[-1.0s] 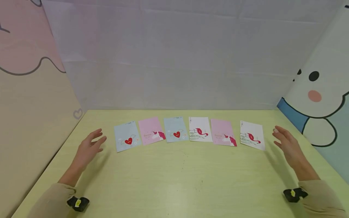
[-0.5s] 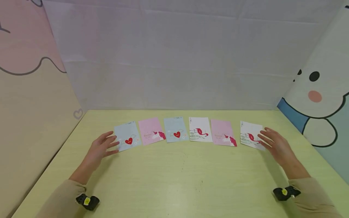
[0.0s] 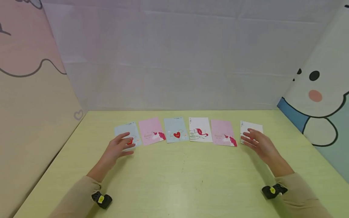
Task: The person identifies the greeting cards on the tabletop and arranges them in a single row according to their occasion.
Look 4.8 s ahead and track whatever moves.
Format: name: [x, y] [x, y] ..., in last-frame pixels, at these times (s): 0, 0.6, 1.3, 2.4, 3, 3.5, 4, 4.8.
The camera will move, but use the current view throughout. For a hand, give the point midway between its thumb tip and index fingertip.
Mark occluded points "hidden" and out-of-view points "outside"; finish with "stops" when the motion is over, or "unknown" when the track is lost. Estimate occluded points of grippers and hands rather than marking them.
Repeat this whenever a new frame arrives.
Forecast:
light blue card with red heart: [176, 130] [176, 130] [176, 130] [176, 130] [178, 129] [177, 128] [176, 127] [170, 133]
left hand: [129, 136] [146, 138] [160, 136] [166, 133] [169, 133] [168, 133] [164, 132] [156, 137]
right hand: [248, 130] [225, 133] [207, 131] [189, 133] [189, 133] [188, 133] [187, 133] [180, 136]

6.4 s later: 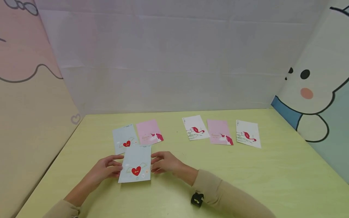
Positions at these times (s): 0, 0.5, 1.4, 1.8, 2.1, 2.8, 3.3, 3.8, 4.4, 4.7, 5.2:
light blue card with red heart: [136, 163] [130, 170] [126, 174] stops
left hand: [122, 162] [116, 169] [114, 172] [114, 172] [112, 167] [110, 140] [110, 141] [111, 140] [111, 142] [113, 142] [115, 140]
right hand: [150, 162] [143, 168] [139, 171] [139, 170] [141, 161] [147, 134] [140, 136] [137, 137] [137, 138] [138, 138] [143, 136]

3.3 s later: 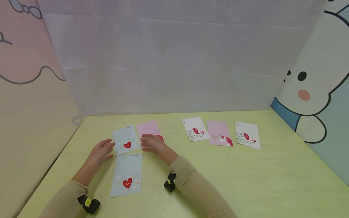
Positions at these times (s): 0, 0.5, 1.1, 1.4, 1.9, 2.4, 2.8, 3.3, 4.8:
light blue card with red heart: [127, 140] [127, 140] [126, 140] [126, 140] [129, 138] [136, 138] [140, 139] [145, 141] [155, 160]
left hand: [111, 142] [112, 141] [112, 143] [113, 143] [116, 141] [123, 140] [127, 141] [131, 143] [142, 162]
right hand: [140, 137] [137, 138] [138, 139] [138, 140] [143, 137] [148, 139] [152, 140] [157, 143] [167, 159]

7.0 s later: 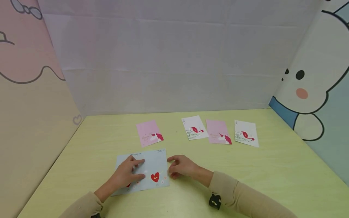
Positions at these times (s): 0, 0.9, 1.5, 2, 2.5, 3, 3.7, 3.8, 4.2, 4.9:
left hand: [144, 169] [145, 169] [132, 140] [128, 134] [132, 134] [134, 132] [137, 134] [138, 135] [140, 134] [144, 133]
right hand: [166, 166] [166, 165] [175, 132] [176, 124] [170, 125] [164, 127] [163, 129] [163, 129] [164, 131] [166, 131]

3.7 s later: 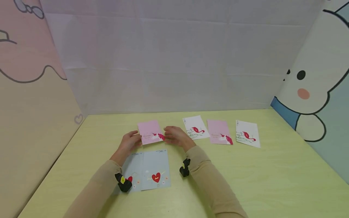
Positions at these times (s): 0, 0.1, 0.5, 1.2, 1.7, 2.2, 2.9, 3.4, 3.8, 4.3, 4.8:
pink unicorn card: [151, 133] [151, 132] [153, 133] [157, 132] [161, 132] [164, 132] [170, 135] [174, 137] [178, 142] [182, 146] [186, 151]
left hand: [139, 134] [140, 134] [141, 134] [145, 133] [148, 133] [151, 133] [156, 136] [160, 139] [164, 142] [168, 145] [172, 150]
right hand: [164, 129] [164, 129] [165, 131] [168, 131] [171, 132] [174, 134] [180, 137] [185, 139] [189, 143] [194, 147] [198, 151]

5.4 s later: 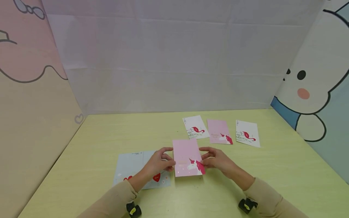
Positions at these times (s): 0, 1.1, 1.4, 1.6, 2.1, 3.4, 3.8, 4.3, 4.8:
pink unicorn card: [188, 157] [188, 164] stops
left hand: [174, 155] [175, 161] [175, 162] [175, 163] [174, 161] [194, 135] [201, 134] [207, 135] [210, 135]
right hand: [199, 155] [198, 161] [198, 162] [198, 162] [198, 159] [235, 127] [239, 130] [238, 133] [237, 133]

